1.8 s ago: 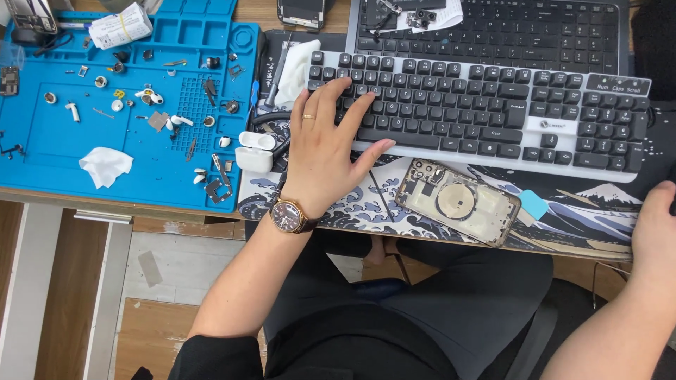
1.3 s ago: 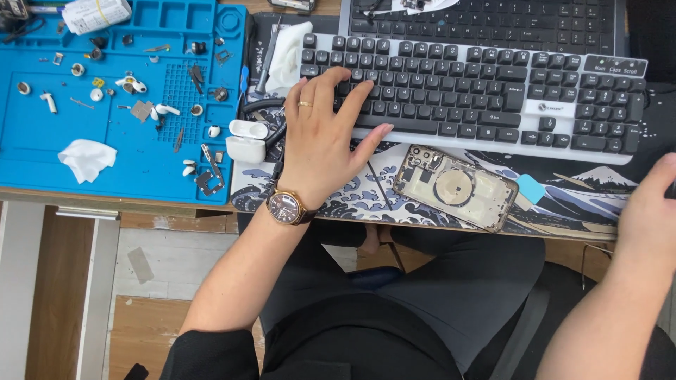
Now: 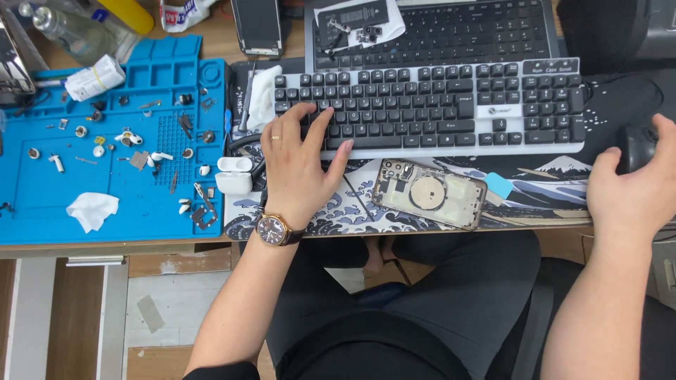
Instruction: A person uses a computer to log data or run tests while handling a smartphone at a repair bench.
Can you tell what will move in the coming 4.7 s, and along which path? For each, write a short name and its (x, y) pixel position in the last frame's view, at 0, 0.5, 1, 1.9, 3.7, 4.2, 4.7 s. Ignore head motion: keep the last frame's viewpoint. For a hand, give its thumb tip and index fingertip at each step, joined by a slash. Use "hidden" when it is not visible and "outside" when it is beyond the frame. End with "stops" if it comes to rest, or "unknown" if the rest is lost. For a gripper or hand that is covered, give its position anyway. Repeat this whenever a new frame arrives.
right hand: (619, 151)/(657, 118) (614, 147)/(638, 123) stops

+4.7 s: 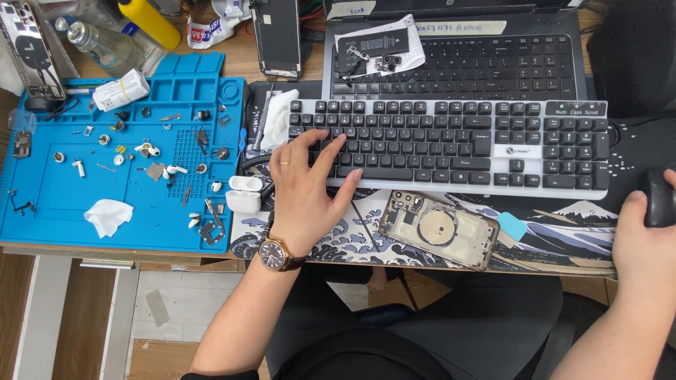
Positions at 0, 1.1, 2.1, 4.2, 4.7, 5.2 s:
right hand: (643, 195)/(669, 174) (640, 197)/(666, 174) (645, 200)/(668, 179) (640, 199)/(640, 215) unknown

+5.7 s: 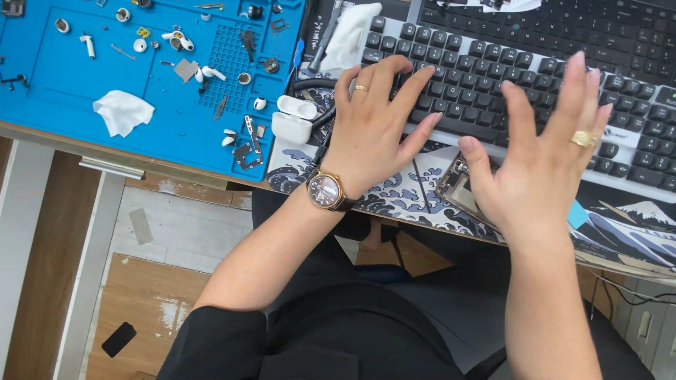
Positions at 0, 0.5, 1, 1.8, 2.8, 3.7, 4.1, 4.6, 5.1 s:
left hand: (435, 113)/(427, 71) (456, 124)/(451, 66) (457, 129)/(452, 72) (444, 101)/(432, 83) (435, 98)/(428, 88) (443, 109)/(425, 81) (462, 144)/(454, 89) (456, 132)/(441, 77) (448, 119)/(432, 82)
right hand: (464, 132)/(499, 93) (462, 149)/(476, 131) (466, 156)/(479, 133) (467, 125)/(502, 88) outside (624, 181)/(614, 166) (469, 133)/(503, 92) (464, 157)/(482, 129) (549, 157)/(568, 135)

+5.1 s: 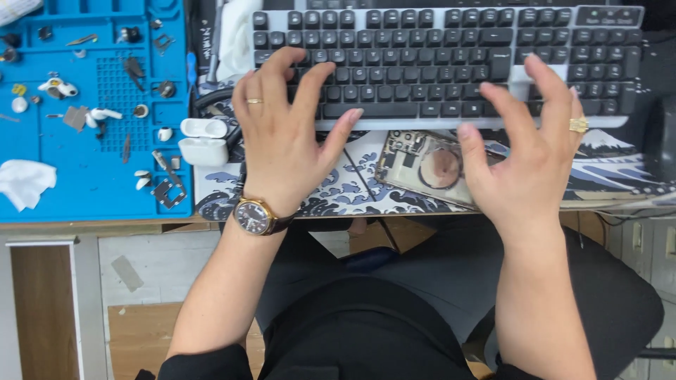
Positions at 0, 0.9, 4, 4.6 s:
left hand: (356, 105)/(330, 69) (353, 103)/(328, 76) (347, 102)/(334, 85) (342, 99)/(328, 83)
right hand: (474, 119)/(489, 91) (446, 125)/(450, 109) unknown

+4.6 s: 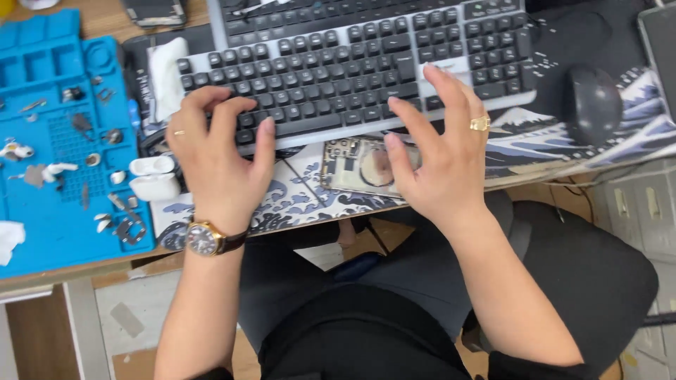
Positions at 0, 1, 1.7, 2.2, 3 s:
smartphone with pink wallpaper: (662, 59) (662, 59) (662, 59) (662, 59) outside
right hand: (395, 128)/(394, 102) (308, 155)/(320, 123) (536, 90)/(549, 62) (620, 87)/(628, 67) (659, 84)/outside

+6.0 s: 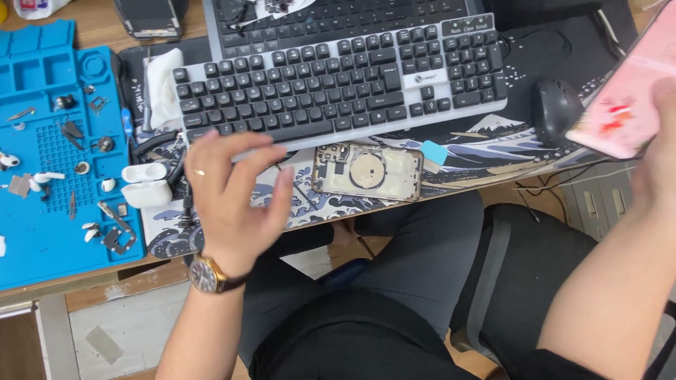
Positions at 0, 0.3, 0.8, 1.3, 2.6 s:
smartphone with pink wallpaper: (634, 90) (381, 162) (308, 179) (259, 160) (277, 176)
left hand: (289, 164)/(284, 153) (313, 186)/(374, 146) (254, 215)/(327, 169) (220, 191)/(282, 135) (234, 194)/(294, 132)
right hand: (640, 96)/(651, 79) (405, 165)/(395, 155) (353, 298)/(336, 220) (328, 224)/(337, 165) (323, 252)/(322, 209)

